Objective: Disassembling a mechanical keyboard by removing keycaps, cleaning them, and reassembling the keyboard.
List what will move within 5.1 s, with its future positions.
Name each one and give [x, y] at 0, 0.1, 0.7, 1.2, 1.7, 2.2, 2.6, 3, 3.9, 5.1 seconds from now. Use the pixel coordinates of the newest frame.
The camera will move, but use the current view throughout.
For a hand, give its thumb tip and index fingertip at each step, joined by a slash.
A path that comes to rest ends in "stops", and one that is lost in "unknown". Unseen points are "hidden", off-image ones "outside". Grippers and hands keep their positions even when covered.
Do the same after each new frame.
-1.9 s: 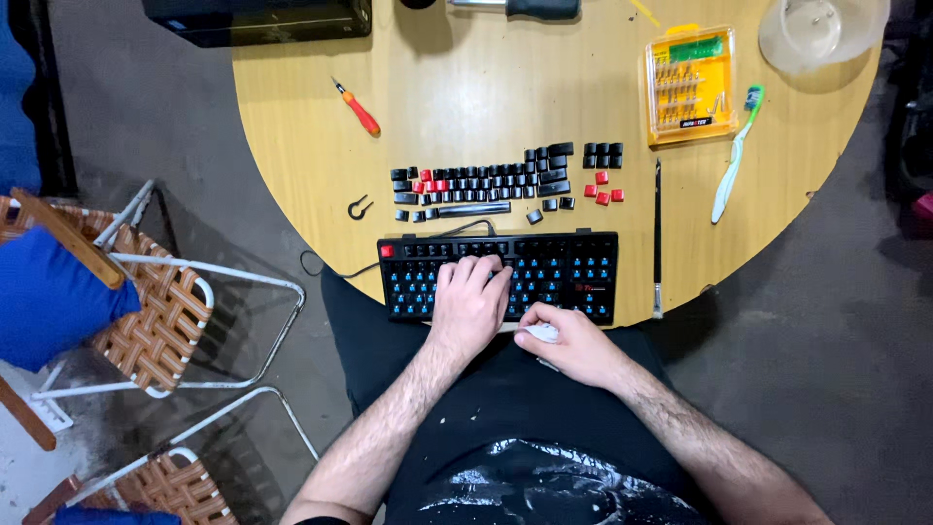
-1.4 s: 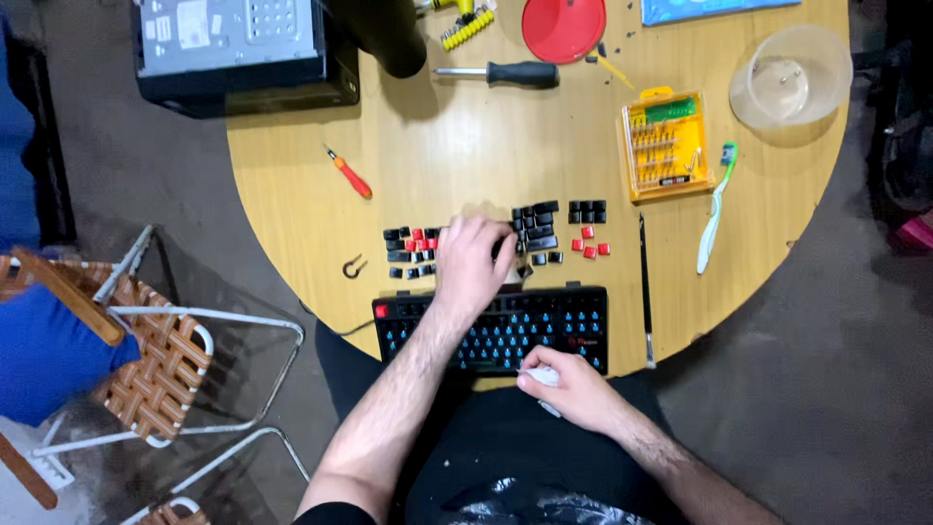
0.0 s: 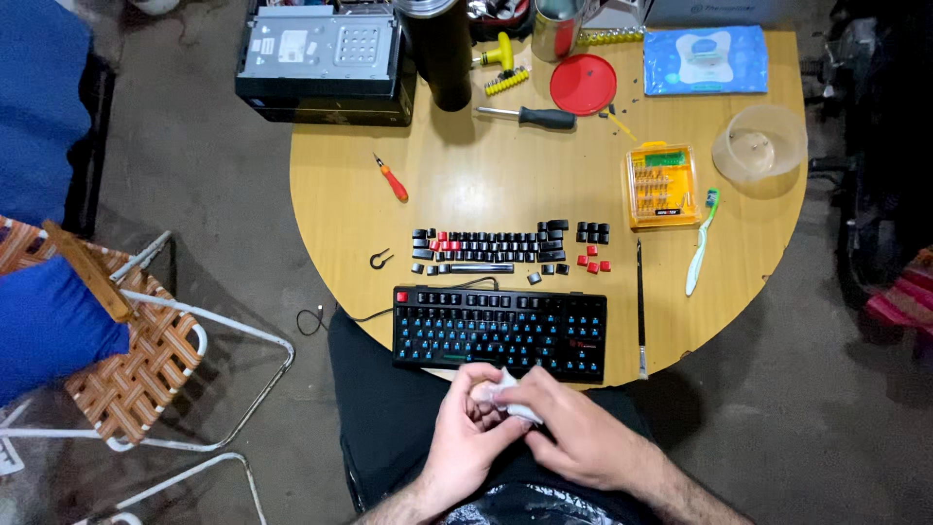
white cleaning wipe: [516, 398] [518, 405] [539, 420] [525, 433] [547, 432] [563, 385] [522, 408] [528, 418] [542, 422] [556, 429]
black keycap: [493, 400] hidden hidden hidden [505, 414] [532, 406] hidden hidden hidden [525, 414]
left hand: [527, 422]/[502, 382] [529, 428]/[501, 390] [525, 420]/[501, 395] [534, 426]/[510, 384] [531, 414]/[513, 398] [539, 418]/[534, 397] [534, 417]/[507, 395] [528, 414]/[505, 400] [525, 412]/[520, 402] [535, 427]/[532, 404]
right hand: [532, 433]/[493, 399] [523, 431]/[502, 408] [524, 445]/[526, 413] [529, 428]/[504, 404] [527, 430]/[543, 416] [564, 398]/[561, 389] [537, 415]/[514, 386] [535, 423]/[522, 399] [536, 424]/[550, 425] [545, 438]/[532, 416]

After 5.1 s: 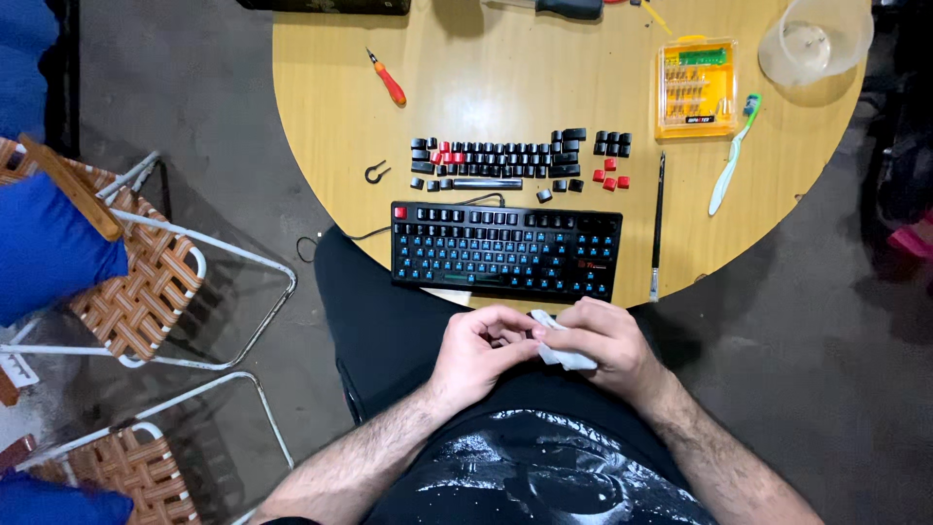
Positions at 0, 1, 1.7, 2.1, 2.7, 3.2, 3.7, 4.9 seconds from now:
white cleaning wipe: [563, 347] [569, 310] [560, 313] [562, 312] [558, 312] [562, 304] [558, 304] [526, 339]
black keycap: [531, 334] hidden [537, 214] [538, 217] hidden hidden hidden [512, 214]
left hand: [540, 347]/[538, 325] [539, 293]/[547, 286] [527, 243]/[530, 240] [527, 246]/[529, 242] [527, 245]/[529, 239] [554, 137]/[546, 131] [558, 129]/[555, 119] [529, 356]/[520, 312]
right hand: [551, 355]/[538, 335] [545, 297]/[540, 308] [535, 313]/[535, 316] [533, 314]/[535, 315] [531, 314]/[534, 309] [535, 309]/[540, 307] [562, 298]/[551, 290] [518, 345]/[504, 338]

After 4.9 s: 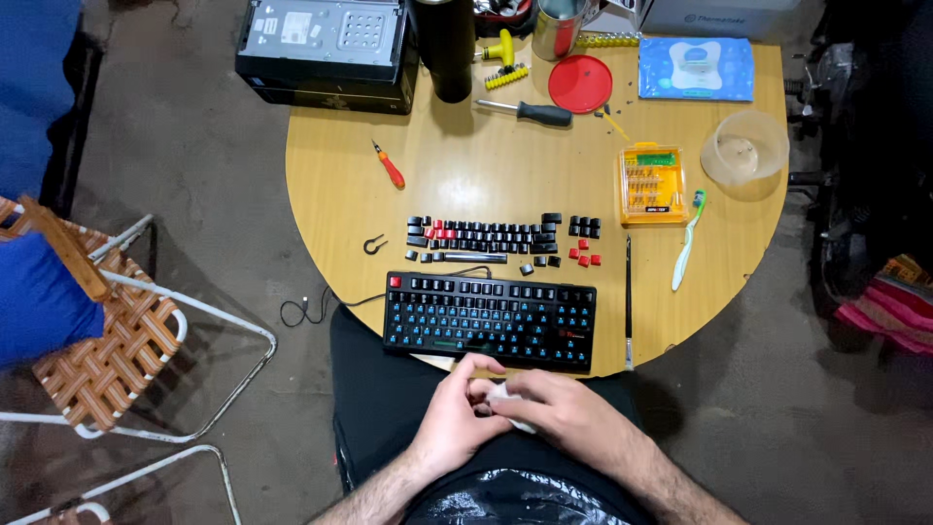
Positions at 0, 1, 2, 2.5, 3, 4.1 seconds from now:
white cleaning wipe: [509, 404] [553, 357] [547, 392] [522, 382] [539, 409] [526, 407]
left hand: [511, 422]/[503, 378] [505, 391]/[494, 381] [508, 398]/[501, 376] [501, 390]/[502, 376] [509, 400]/[506, 386] [510, 399]/[509, 384]
right hand: [501, 409]/[487, 403] [550, 363]/[550, 350] [518, 402]/[518, 388] [516, 392]/[505, 367] [519, 406]/[519, 398] [510, 390]/[502, 385]

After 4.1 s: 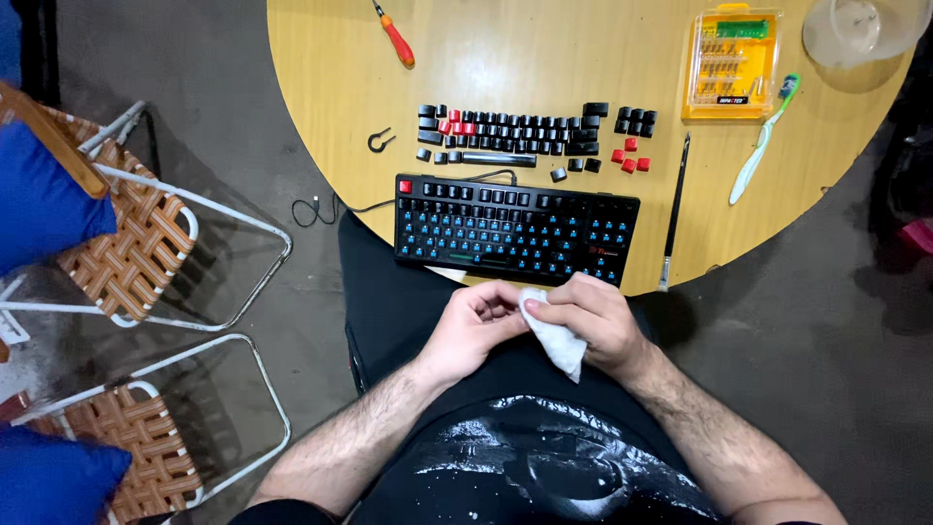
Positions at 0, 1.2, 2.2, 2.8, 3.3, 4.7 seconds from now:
white cleaning wipe: [554, 334] [576, 313] [572, 295] [584, 300] [591, 289] [588, 285]
black keycap: hidden [517, 307] [527, 302] [535, 293] [542, 286] [556, 219]
left hand: [534, 319]/[534, 303] [529, 318]/[521, 295] [524, 301]/[527, 291] [529, 302]/[517, 279] [542, 288]/[539, 277] [556, 229]/[553, 226]
right hand: [536, 315]/[528, 309] [547, 307]/[551, 282] [550, 295]/[535, 273] [536, 298]/[538, 285] [544, 296]/[556, 288] [559, 282]/[560, 277]

